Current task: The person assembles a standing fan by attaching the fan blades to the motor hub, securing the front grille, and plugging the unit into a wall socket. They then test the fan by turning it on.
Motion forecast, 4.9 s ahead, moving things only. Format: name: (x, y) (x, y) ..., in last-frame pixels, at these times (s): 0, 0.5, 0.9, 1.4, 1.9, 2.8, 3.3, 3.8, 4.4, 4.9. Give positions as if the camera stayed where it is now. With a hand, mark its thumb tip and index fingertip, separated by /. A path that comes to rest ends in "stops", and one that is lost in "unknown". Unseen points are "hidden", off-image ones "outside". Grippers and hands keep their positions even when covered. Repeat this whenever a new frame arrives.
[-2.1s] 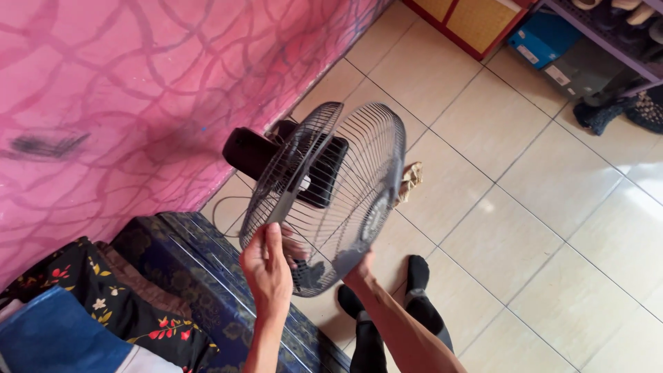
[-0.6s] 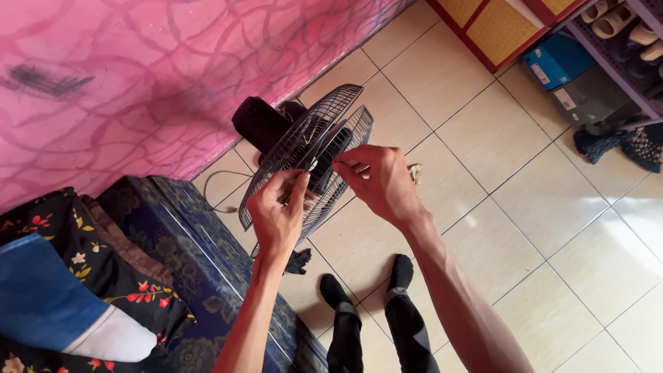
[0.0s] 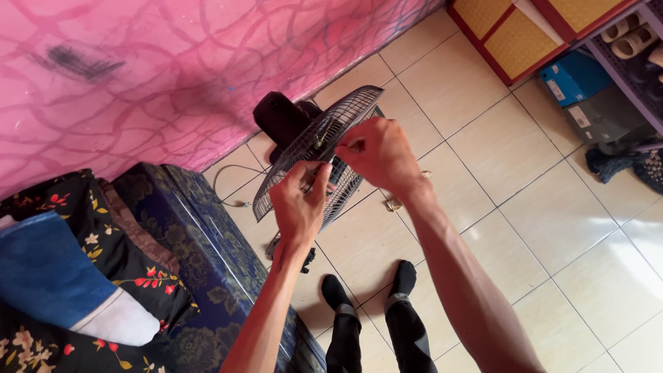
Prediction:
front wire fan grille: (331, 178) (329, 188) (327, 180) (326, 180) (321, 176) (320, 172) (315, 172) (323, 163) stops
black standing fan: (306, 140) (298, 140) (295, 141) (297, 140) (295, 138) (292, 135) stops
left hand: (329, 166)/(329, 165) (330, 174)/(324, 176) (323, 166)/(318, 167) (329, 167)/(323, 167) (316, 169)/(309, 175) (314, 172)/(301, 150) (322, 153)/(307, 147) (319, 150)/(311, 144) (321, 148)/(314, 141) (316, 155)/(316, 143)
right hand: (340, 152)/(340, 145) (342, 155)/(343, 150) (343, 142)/(343, 136) (344, 142)/(346, 135) (336, 143)/(337, 137) (350, 148)/(351, 148) (345, 143)/(346, 146) (340, 154)/(345, 150) (335, 168)/(338, 163) (328, 178)/(329, 172)

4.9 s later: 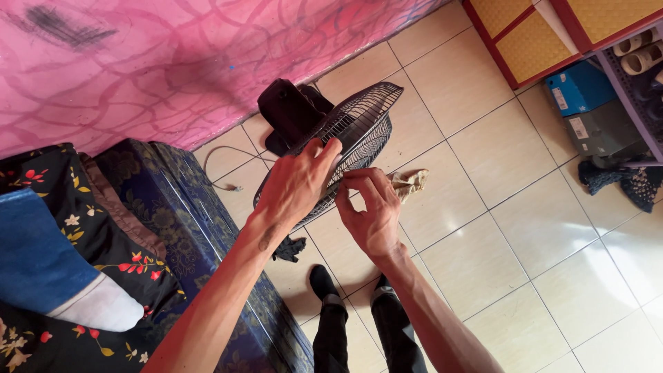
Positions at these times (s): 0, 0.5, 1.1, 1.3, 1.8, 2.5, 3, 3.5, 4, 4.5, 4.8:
front wire fan grille: (337, 171) (336, 171) (333, 178) (339, 168) (337, 148) (317, 145) (325, 160) (335, 167) (346, 166) (346, 166) (341, 161)
black standing fan: (309, 133) (309, 130) (308, 127) (306, 126) (305, 119) (294, 122) (303, 125) (311, 129) (314, 130) (317, 136) (312, 131)
left hand: (330, 160)/(331, 147) (336, 158)/(335, 147) (323, 151)/(322, 141) (323, 146)/(325, 136) (327, 121)/(327, 115) (331, 154)/(335, 137) (357, 159)/(357, 161) (373, 176)/(360, 164) (344, 160)/(338, 145) (360, 164)/(356, 156) (340, 133)/(332, 133)
right hand: (342, 187)/(344, 182) (365, 167)/(367, 162) (352, 166)/(351, 162) (350, 157)/(348, 152) (350, 133)/(347, 128) (331, 118)/(332, 112) (333, 141)/(334, 131) (340, 149)/(339, 142) (408, 149)/(413, 139) (365, 159)/(368, 149) (355, 167)/(360, 151)

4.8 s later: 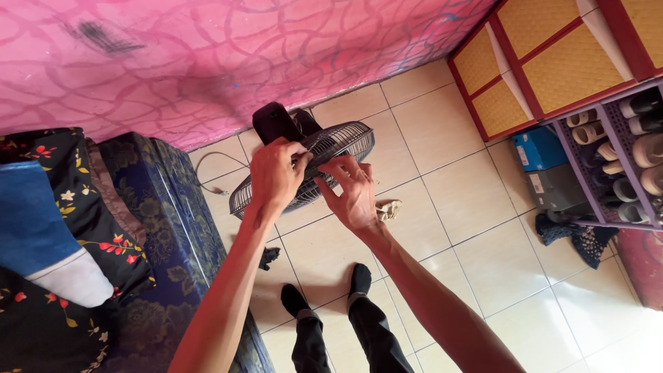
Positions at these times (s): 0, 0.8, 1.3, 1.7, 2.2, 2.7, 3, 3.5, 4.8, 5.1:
front wire fan grille: (309, 176) (307, 177) (306, 177) (304, 176) (299, 171) (300, 173) (306, 179) (313, 194) stops
black standing fan: (290, 149) (293, 152) (292, 150) (291, 150) (290, 143) (290, 146) (295, 150) (307, 153) stops
black cloth rag: (267, 257) (267, 257) (267, 257) (267, 257) (267, 257) (267, 257) (267, 257) (267, 257) (267, 257) (267, 236)
beige cloth rag: (386, 210) (386, 210) (386, 210) (386, 210) (386, 210) (386, 210) (386, 210) (386, 210) (386, 210) (351, 215)
left hand: (310, 154)/(304, 152) (310, 161)/(304, 159) (305, 160)/(295, 159) (297, 164)/(289, 161) (294, 180)/(298, 165) (297, 187)/(294, 168) (291, 200)/(296, 178) (258, 231)/(226, 206) (267, 271)/(263, 273) (271, 262)/(257, 257)
right hand: (318, 182)/(323, 170) (318, 186)/(319, 165) (317, 180)/(317, 162) (312, 169)/(314, 158) (306, 158)/(307, 148) (318, 160)/(307, 152) (330, 171)/(318, 156) (358, 177)/(363, 158) (358, 235)/(360, 231) (370, 235)/(372, 230)

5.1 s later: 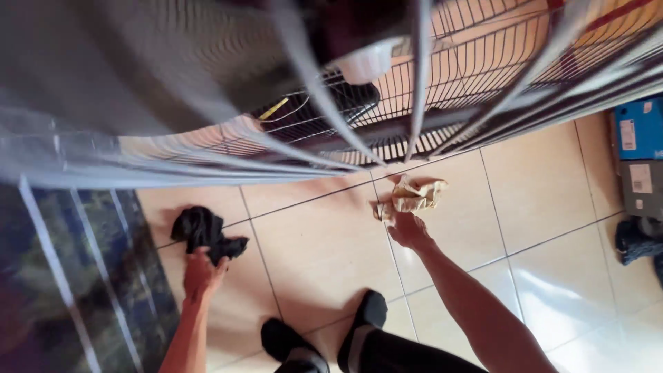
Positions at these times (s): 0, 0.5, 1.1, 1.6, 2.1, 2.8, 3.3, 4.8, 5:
front wire fan grille: (383, 135) (383, 135) (383, 135) (383, 135) (383, 135) (383, 135) (421, 136) (410, 130) (403, 113)
black standing fan: (342, 47) (342, 47) (342, 47) (342, 47) (342, 47) (342, 47) (376, 52) (379, 37) (379, 20)
black cloth rag: (206, 233) (225, 233) (350, 257) (340, 284) (329, 288) (327, 273) stops
beige cloth rag: (411, 197) (406, 211) (382, 237) (331, 268) (323, 283) stops
left hand: (227, 257)/(205, 247) (242, 252)/(225, 248) (289, 295)/(283, 296) (248, 244)/(244, 248) (292, 266)/(291, 269) (311, 242)/(311, 237) (137, 122)/(194, 130) (187, 105)/(230, 120) (163, 95)/(215, 105)
right hand: (391, 227)/(394, 219) (393, 223)/(393, 218) (355, 255)/(368, 244) (314, 277)/(323, 259) (311, 263)/(306, 266) (379, 261)/(371, 265) (319, 165)/(312, 144) (24, 205)/(41, 185) (113, 193)/(127, 195)

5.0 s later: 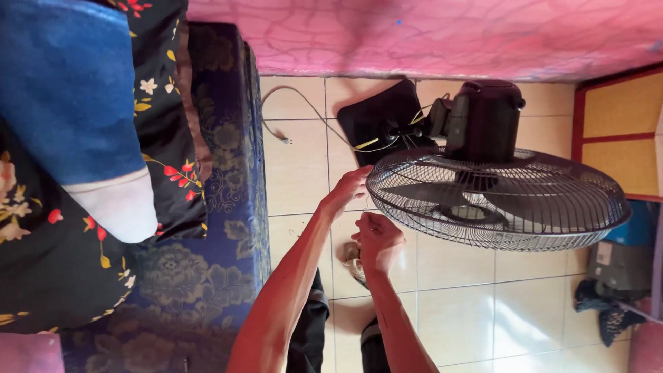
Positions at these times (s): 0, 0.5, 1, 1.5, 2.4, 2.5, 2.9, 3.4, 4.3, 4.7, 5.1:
left hand: (368, 166)/(379, 169) (371, 169)/(379, 169) (373, 169)/(378, 168) (369, 171)/(378, 168) (369, 169)/(367, 166) (364, 166)/(364, 167) (348, 183)/(353, 189) (350, 184)/(346, 184) (358, 191)/(354, 190) (354, 176)/(350, 177) (360, 174)/(361, 173)
right hand: (363, 216)/(362, 216) (363, 206)/(361, 209) (366, 201)/(366, 203) (369, 197)/(372, 200) (360, 193)/(362, 187) (362, 190)/(364, 186) (359, 186)/(355, 184) (360, 185)/(354, 185) (366, 187)/(360, 183) (364, 192)/(360, 182) (370, 189)/(364, 184)

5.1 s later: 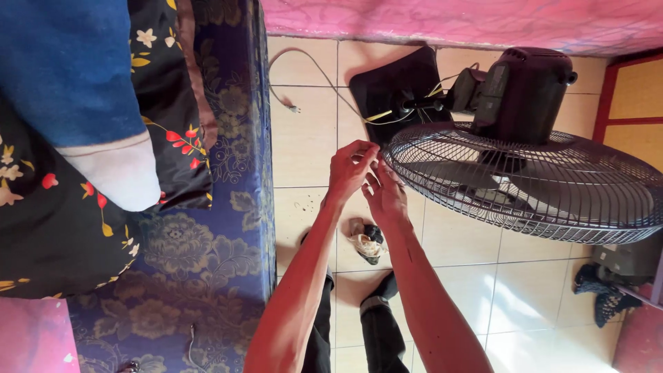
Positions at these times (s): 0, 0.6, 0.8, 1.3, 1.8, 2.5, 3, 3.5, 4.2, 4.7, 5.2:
front wire fan grille: (518, 205) (516, 206) (509, 207) (499, 209) stops
black standing fan: (510, 141) (507, 142) (505, 141) (496, 147) (498, 147) (496, 146) (497, 149) stops
left hand: (376, 150)/(376, 148) (376, 168)/(377, 166) (375, 165)/(377, 165) (374, 162)/(376, 164) (372, 146)/(380, 145) (374, 156)/(387, 161) (371, 154)/(384, 160) (380, 147)/(384, 161) (380, 148)/(381, 151) (384, 143)/(388, 140) (381, 136)/(388, 141)
right hand: (384, 166)/(378, 160) (381, 179)/(376, 178) (387, 183)/(382, 181) (384, 183)/(379, 180) (413, 188)/(405, 179) (406, 193)/(395, 190) (379, 198)/(376, 194) (375, 178)/(371, 175) (376, 171)/(369, 170) (376, 166)/(374, 167) (377, 177)/(379, 175)

